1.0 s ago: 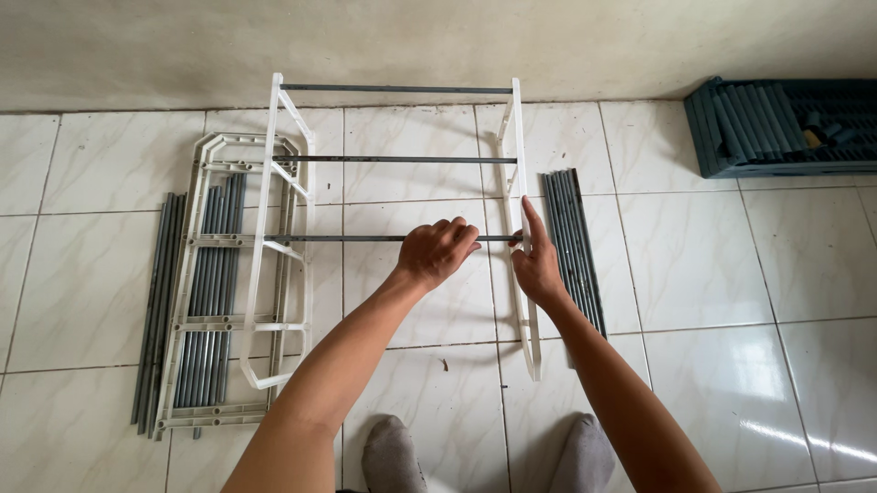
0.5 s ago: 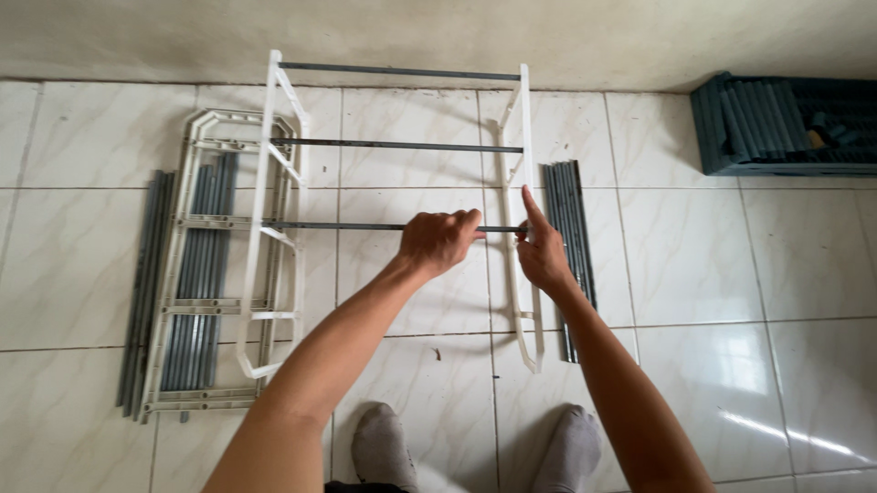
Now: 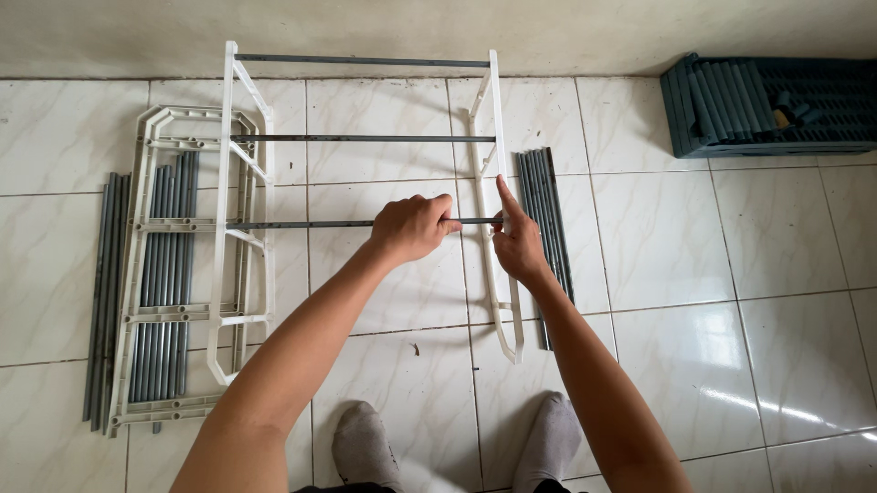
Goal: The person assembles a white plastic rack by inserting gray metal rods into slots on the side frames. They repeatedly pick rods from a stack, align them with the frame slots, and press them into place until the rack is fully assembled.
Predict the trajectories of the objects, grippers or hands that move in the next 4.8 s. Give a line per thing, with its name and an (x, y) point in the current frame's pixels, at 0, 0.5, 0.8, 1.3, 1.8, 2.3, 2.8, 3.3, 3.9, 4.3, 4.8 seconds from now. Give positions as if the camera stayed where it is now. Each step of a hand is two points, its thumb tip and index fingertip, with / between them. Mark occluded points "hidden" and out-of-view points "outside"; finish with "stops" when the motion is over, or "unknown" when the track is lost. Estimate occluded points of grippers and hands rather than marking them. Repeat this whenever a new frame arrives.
gray metal rod: (363, 223) (371, 224) (368, 223) (371, 225) (372, 221) (371, 220) (375, 220) (377, 225) stops
left hand: (457, 226)/(434, 225) (448, 225)/(430, 225) (445, 220)/(425, 220) (415, 220)/(416, 222) (432, 224)/(411, 221) (433, 217)/(412, 226) (437, 221)/(417, 218) (431, 219)/(414, 219) (432, 230)/(416, 222) (432, 220)/(412, 219) (434, 222)/(408, 221)
right hand: (505, 235)/(504, 176) (512, 236)/(512, 176) (510, 236)/(509, 176) (512, 235)/(511, 175) (515, 231)/(512, 172) stops

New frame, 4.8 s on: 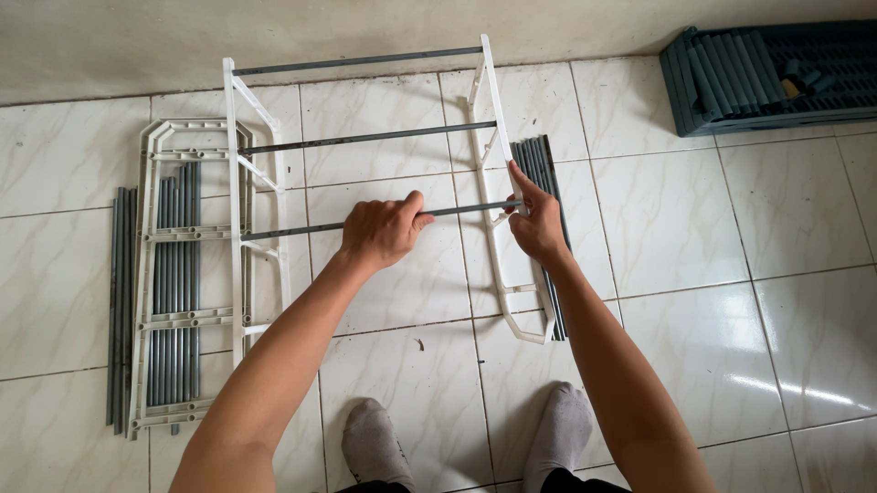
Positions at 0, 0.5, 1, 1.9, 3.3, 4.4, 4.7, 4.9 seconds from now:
gray metal rod: (381, 220) (379, 217) (379, 218) (373, 231) (467, 159) (537, 233) stops
white plastic rack with gray crossbars: (374, 181) (372, 179) (360, 184) (364, 194) (337, 186) (356, 170) stops
left hand: (433, 216)/(407, 217) (435, 215)/(418, 206) (290, 226)/(266, 204) (251, 262)/(231, 241) (443, 212)/(431, 224) (514, 223)/(513, 190) stops
right hand: (523, 221)/(513, 160) (495, 213)/(518, 148) (335, 239)/(316, 202) (269, 251)/(285, 246) (470, 170)/(471, 146) (525, 235)/(530, 233) stops

